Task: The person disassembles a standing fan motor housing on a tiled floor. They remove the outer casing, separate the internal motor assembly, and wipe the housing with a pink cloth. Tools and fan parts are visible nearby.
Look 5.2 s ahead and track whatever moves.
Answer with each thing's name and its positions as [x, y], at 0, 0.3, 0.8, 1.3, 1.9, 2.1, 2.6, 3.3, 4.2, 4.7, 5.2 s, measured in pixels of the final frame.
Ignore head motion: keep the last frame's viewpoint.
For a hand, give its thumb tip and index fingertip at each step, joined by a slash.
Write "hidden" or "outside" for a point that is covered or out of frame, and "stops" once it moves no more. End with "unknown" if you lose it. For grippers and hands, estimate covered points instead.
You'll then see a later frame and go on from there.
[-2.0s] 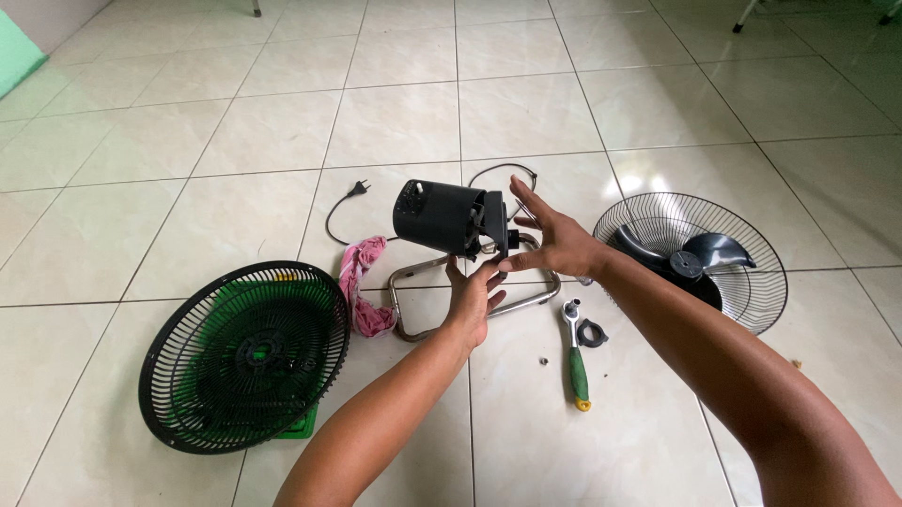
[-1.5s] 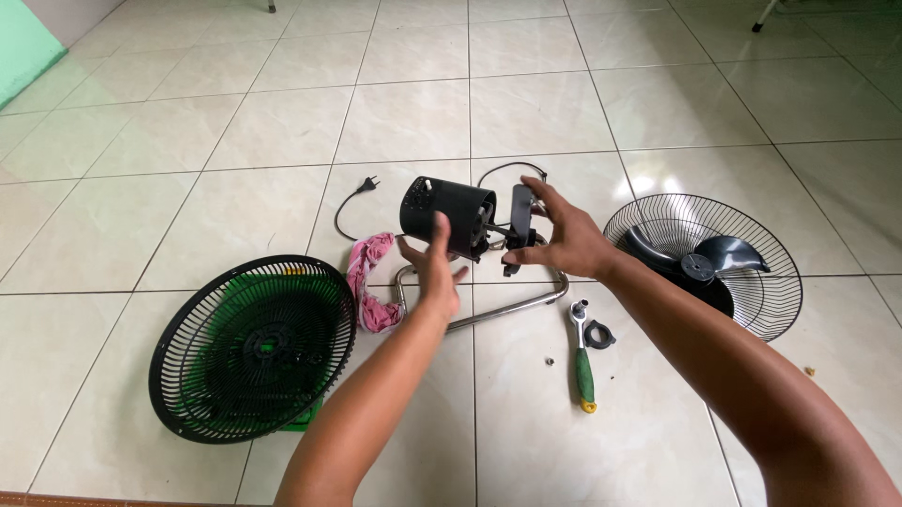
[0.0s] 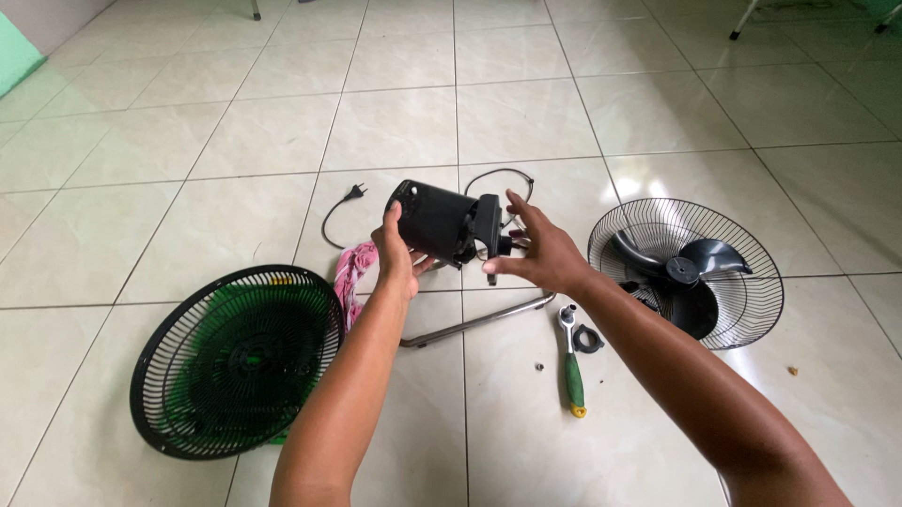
black fan motor housing on metal stand: [434, 221] [441, 221] [441, 221] [436, 223] [432, 227] [436, 226] [431, 221] [429, 222] [446, 214] [451, 229] [423, 211]
black motor front cover plate: [488, 232] [492, 237] [487, 236] [485, 235] [480, 236] [481, 234] [481, 233] [478, 233] [495, 209] [498, 220] [439, 168]
clear-handled screwdriver: hidden hidden [521, 231] [524, 229] [521, 229] [522, 229] [519, 225] [516, 227] [532, 260] [505, 301] [488, 293]
left hand: [394, 205]/[398, 223] [399, 201]/[399, 221] [400, 199]/[398, 214] [394, 201]/[397, 204] [416, 201]/[381, 198] [472, 255]/[395, 204] [465, 244]/[389, 207] [467, 249]/[398, 217] [413, 290]/[398, 278] [421, 298]/[408, 296] [419, 312]/[424, 321]
right hand: [485, 271]/[512, 193] [508, 238]/[504, 234] [499, 245]/[503, 248] [498, 246]/[503, 250] [494, 242]/[496, 244] [495, 242]/[498, 242] [494, 242]/[499, 242] [493, 242]/[497, 241] [528, 195]/[527, 207] [523, 230]/[495, 241] [470, 229]/[470, 232]

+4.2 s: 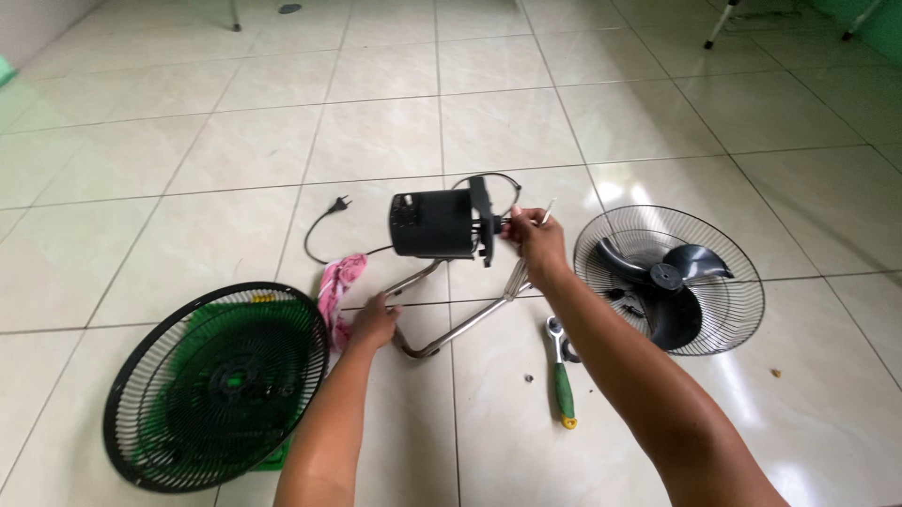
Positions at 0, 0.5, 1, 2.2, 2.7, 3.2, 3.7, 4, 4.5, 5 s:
black fan motor housing on metal stand: [433, 225] [438, 240] [409, 223] [434, 198] [437, 194] [424, 211] [431, 235] [441, 261] [432, 255] [417, 251]
black motor front cover plate: [482, 220] [486, 231] [424, 180] [426, 155] [430, 150] [422, 173] [458, 198] [482, 223] [478, 227] [463, 226]
clear-handled screwdriver: [521, 270] [495, 312] [477, 305] [492, 283] [495, 282] [480, 313] hidden hidden hidden hidden
left hand: [402, 303]/[386, 291] [410, 310]/[396, 309] [409, 325]/[414, 334] [411, 218]/[414, 227] [413, 210]/[421, 223] [454, 234]/[381, 219] [432, 268]/[397, 222] [422, 299]/[401, 236] [416, 290]/[397, 231] [422, 288]/[380, 222]
right hand: [515, 205]/[514, 217] [511, 240]/[483, 252] [458, 241]/[458, 244] [468, 222]/[460, 217] [471, 219]/[465, 218] [456, 264]/[455, 245] [476, 239]/[482, 236] [492, 234]/[502, 214] [500, 249]/[495, 244] [472, 264]/[478, 224]

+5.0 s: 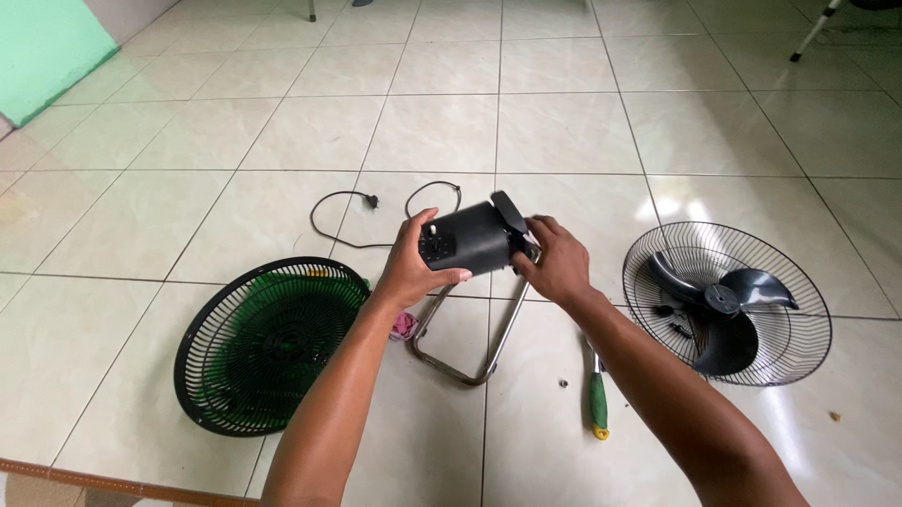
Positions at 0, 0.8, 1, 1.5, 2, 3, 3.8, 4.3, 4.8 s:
black motor front cover plate: [512, 221] [499, 222] [508, 231] [522, 239] [516, 236] stops
left hand: [467, 277]/[433, 209] [458, 268]/[427, 215] [459, 277]/[433, 223] [468, 274]/[452, 232] [470, 293]/[435, 215] [468, 273]/[425, 209] [468, 284]/[436, 215] [455, 278]/[430, 212] [477, 283]/[495, 207]
right hand: [517, 259]/[527, 221] [509, 244]/[512, 234] [511, 236]/[521, 237] [524, 241]/[534, 247] [515, 236]/[526, 240] [514, 228]/[521, 239] [515, 239]/[525, 234] stops

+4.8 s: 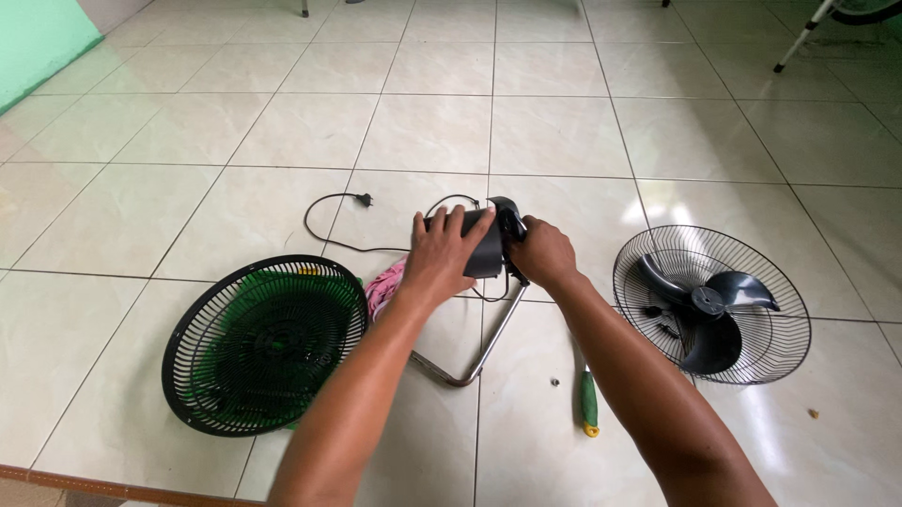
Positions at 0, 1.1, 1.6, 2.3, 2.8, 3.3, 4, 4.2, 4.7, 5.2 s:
black fan motor housing on metal stand: [469, 245] [462, 241] [464, 242] [456, 244] [456, 244] [458, 240] [456, 246] [455, 244] [441, 252] [440, 254]
black motor front cover plate: [510, 234] [509, 230] [512, 230] [508, 231] [508, 227] [509, 225] [509, 229] [507, 227] [502, 256] [488, 254]
left hand: [474, 282]/[492, 206] [469, 278]/[433, 190] [472, 274]/[434, 211] [437, 252]/[415, 220] [434, 250]/[424, 224] [441, 244]/[415, 214] [425, 235]/[410, 218] [426, 237]/[415, 225] [403, 231]/[417, 236] [399, 241]/[370, 247]
right hand: [510, 242]/[521, 235] [509, 235]/[520, 232] [516, 245]/[521, 234] [505, 238]/[521, 238] [503, 238]/[522, 241] [516, 242]/[519, 230] [508, 241]/[521, 240] [505, 244]/[519, 232] [493, 264]/[511, 251] [475, 280]/[491, 267]

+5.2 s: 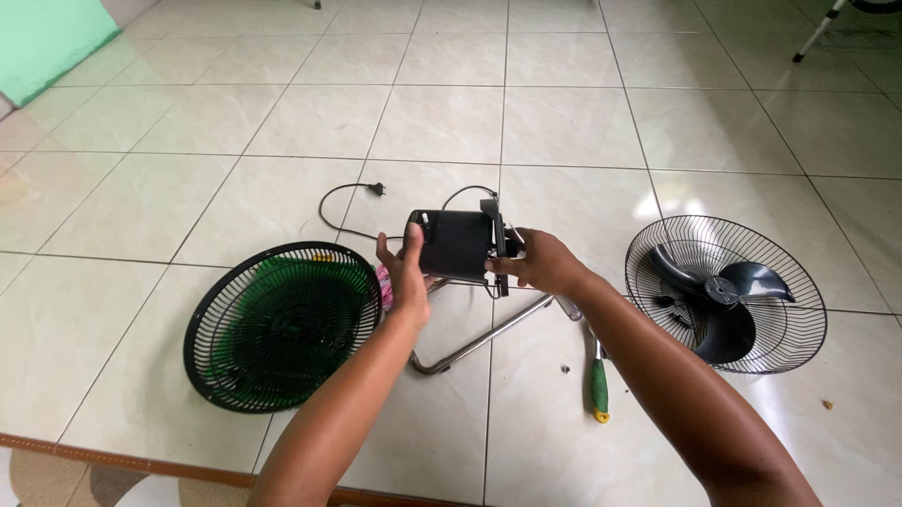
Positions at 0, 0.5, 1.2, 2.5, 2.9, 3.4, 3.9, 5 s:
clear-handled screwdriver: [562, 301] [566, 301] [563, 303] [556, 305] [562, 312] [581, 281] [570, 273] [526, 323]
left hand: [411, 230]/[383, 237] [413, 222]/[409, 219] [441, 232]/[389, 198] [431, 241]/[416, 221] [417, 229]/[418, 223] [417, 227]/[415, 221] [425, 238]/[413, 224] [422, 236]/[420, 224]
right hand: [486, 269]/[502, 256] [487, 280]/[506, 246] [488, 265]/[505, 250] [509, 259]/[515, 241] [495, 254]/[524, 235] [526, 209]/[545, 213] [571, 200]/[557, 222] [491, 247]/[487, 238]

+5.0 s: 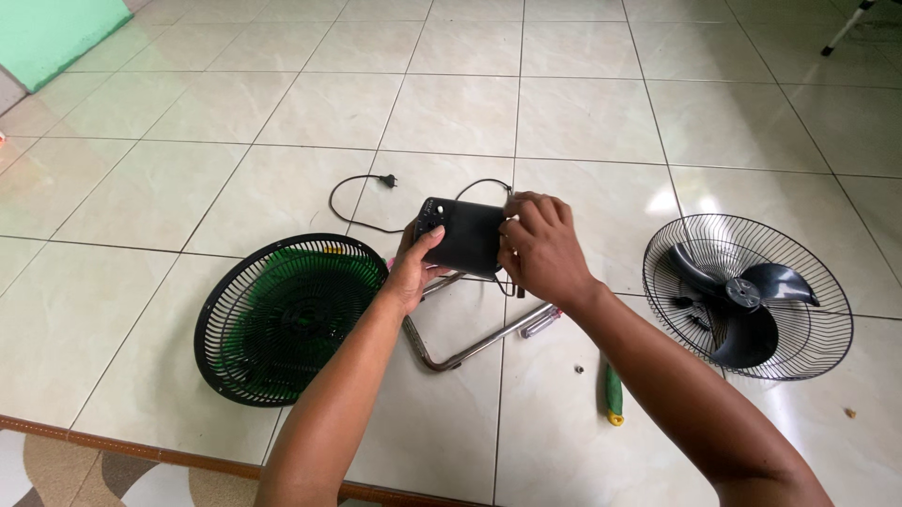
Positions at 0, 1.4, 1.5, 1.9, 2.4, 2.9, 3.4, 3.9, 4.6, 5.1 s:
left hand: [439, 231]/[436, 218] [469, 246]/[439, 190] [467, 244]/[442, 195] [463, 241]/[437, 192] [487, 240]/[419, 202] [505, 262]/[418, 213] [502, 261]/[420, 213] [489, 264]/[408, 216] [424, 214]/[433, 218] [422, 212]/[430, 216]
right hand: [510, 244]/[506, 235] [516, 246]/[516, 240] [518, 245]/[516, 241] [513, 244]/[513, 240] [512, 242]/[512, 238] [510, 241]/[513, 239] [509, 243]/[511, 240] [512, 246]/[530, 199] [538, 249]/[547, 263] [537, 248]/[548, 265]

